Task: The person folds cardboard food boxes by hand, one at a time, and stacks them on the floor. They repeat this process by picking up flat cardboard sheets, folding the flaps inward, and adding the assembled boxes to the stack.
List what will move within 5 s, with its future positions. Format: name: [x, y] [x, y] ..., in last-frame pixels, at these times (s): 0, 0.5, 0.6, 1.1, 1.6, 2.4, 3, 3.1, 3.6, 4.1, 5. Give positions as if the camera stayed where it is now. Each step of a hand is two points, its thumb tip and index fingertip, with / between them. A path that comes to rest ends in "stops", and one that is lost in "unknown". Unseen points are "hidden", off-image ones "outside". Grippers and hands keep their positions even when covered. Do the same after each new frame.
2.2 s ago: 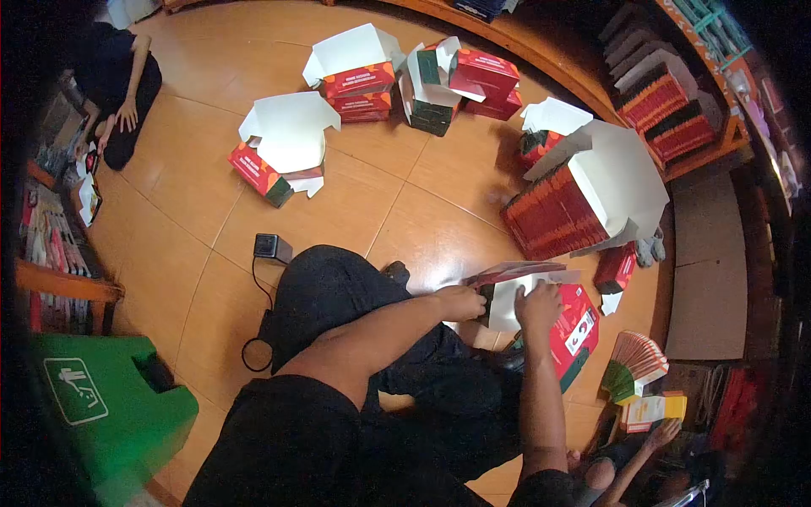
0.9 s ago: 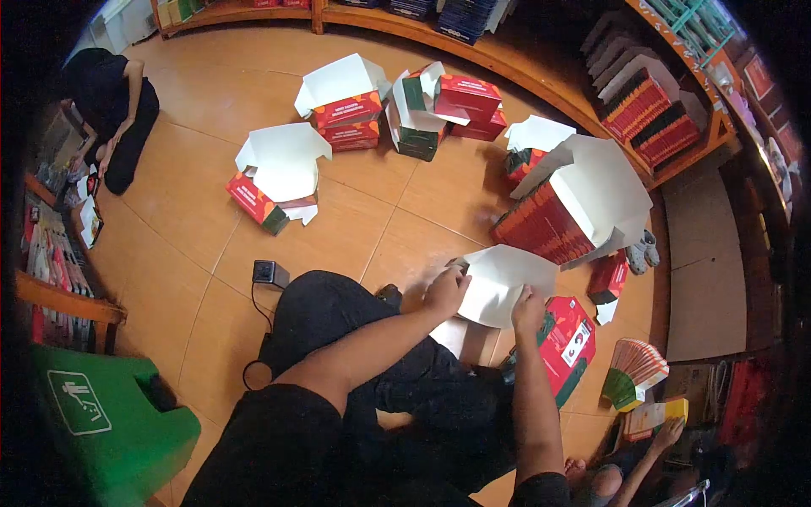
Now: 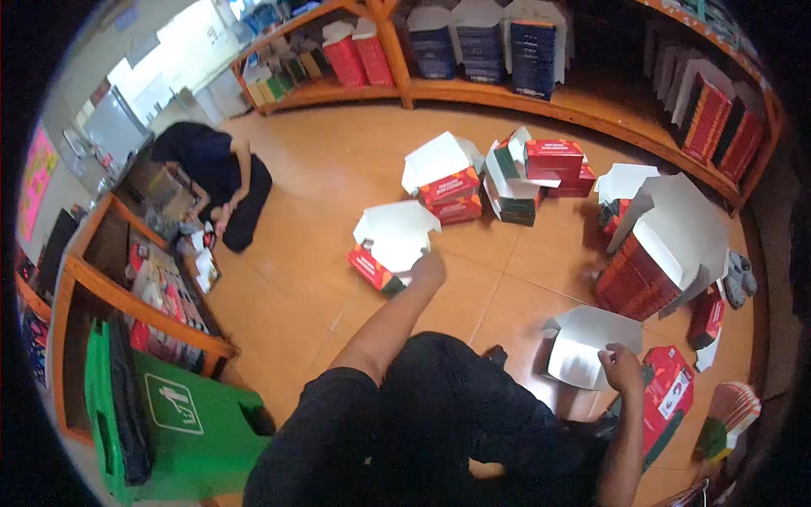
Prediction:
red cardboard food box with white inside: [587, 349] [592, 350] [598, 350] [639, 392] [639, 392] [639, 392] hidden hidden hidden hidden hidden
red cardboard food box with white inside: [393, 245] [431, 230] [453, 213] [624, 300] [599, 319] [607, 326] [600, 334] [605, 335] [602, 344] [600, 351] [604, 361]
left hand: [443, 266]/[433, 259] [450, 250]/[450, 249] [469, 257]/[470, 254] [581, 367]/[597, 364] [545, 278]/[550, 271] [559, 303]/[566, 302] [554, 369]/[555, 367] [552, 371]/[552, 369] [551, 368]/[554, 368] [555, 368]/[560, 360] [560, 371]/[564, 367]
right hand: [603, 353]/[610, 348] [600, 356]/[608, 348] [601, 349]/[608, 339] [628, 338]/[642, 315] [629, 346]/[634, 315] [629, 331]/[633, 322] [618, 344]/[622, 346] [625, 344]/[631, 345] [622, 356]/[636, 342] [615, 356]/[631, 349] [582, 348]/[581, 355]

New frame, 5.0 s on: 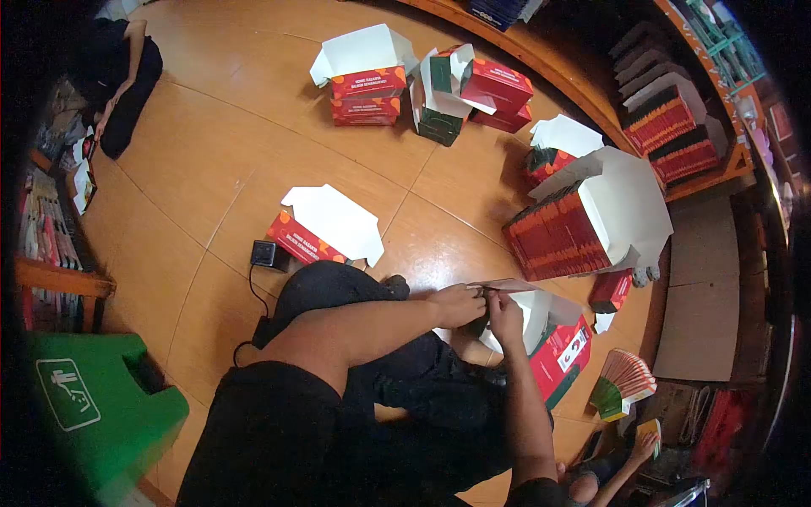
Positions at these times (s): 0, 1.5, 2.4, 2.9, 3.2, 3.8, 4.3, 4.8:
red cardboard food box with white inside: [522, 314] [512, 319] [504, 316] [504, 306] [500, 305] [497, 334] stops
red cardboard food box with white inside: [323, 229] [323, 229] [323, 229] [323, 229] [335, 227] [524, 226] [537, 279] [542, 277]
left hand: [470, 315]/[474, 310] [482, 296]/[476, 297] [480, 284]/[464, 284] [479, 297]/[458, 289] [343, 248]/[341, 245] [463, 297]/[476, 290] [542, 328]/[542, 307] unknown
right hand: [495, 294]/[492, 299] [515, 310]/[511, 323] [523, 332]/[524, 332] [530, 324]/[534, 312] [530, 316]/[529, 320] [513, 323]/[514, 293] [554, 311]/[543, 294] [557, 310]/[544, 301]

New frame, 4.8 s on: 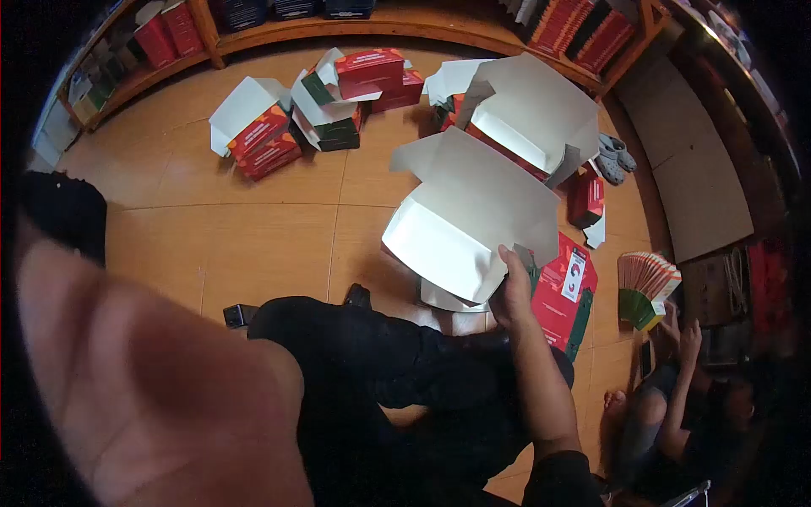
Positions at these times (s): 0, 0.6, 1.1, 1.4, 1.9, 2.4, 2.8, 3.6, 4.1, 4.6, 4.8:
red cardboard food box with white inside: [466, 222] [463, 225] [460, 226] [463, 224] [462, 224] [487, 218] [471, 245] [535, 246] [482, 244] [481, 260] [479, 261]
right hand: [505, 247]/[493, 244] [503, 248]/[494, 241] [499, 249]/[494, 242] [502, 250]/[491, 241] [498, 248]/[493, 241] [530, 245]/[518, 239] [526, 249]/[515, 245] [554, 245]/[553, 245] [508, 254]/[511, 245] [514, 257]/[522, 241] [510, 257]/[521, 244]

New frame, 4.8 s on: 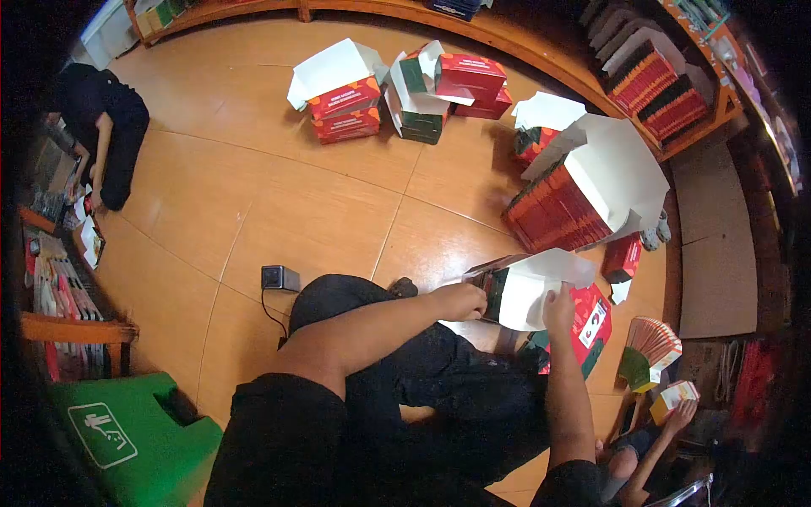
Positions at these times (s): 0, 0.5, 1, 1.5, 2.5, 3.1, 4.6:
red cardboard food box with white inside: [528, 290] [523, 286] [528, 297] [526, 289] [517, 281] [514, 283] [571, 282]
red cardboard food box with white inside: [337, 80] [337, 80] [337, 80] [337, 80] [337, 80] [338, 80] [504, 309]
left hand: [477, 318]/[477, 314] [480, 310]/[479, 306] [479, 312]/[479, 305] [478, 306]/[484, 289] [488, 273]/[468, 276] [346, 104]/[337, 91] [481, 280]/[486, 257]
right hand: [550, 293]/[563, 283] [493, 319]/[498, 314] [496, 294]/[501, 300] [495, 293]/[500, 303] [547, 289]/[551, 288] [553, 290]/[554, 286] [557, 289]/[546, 279]

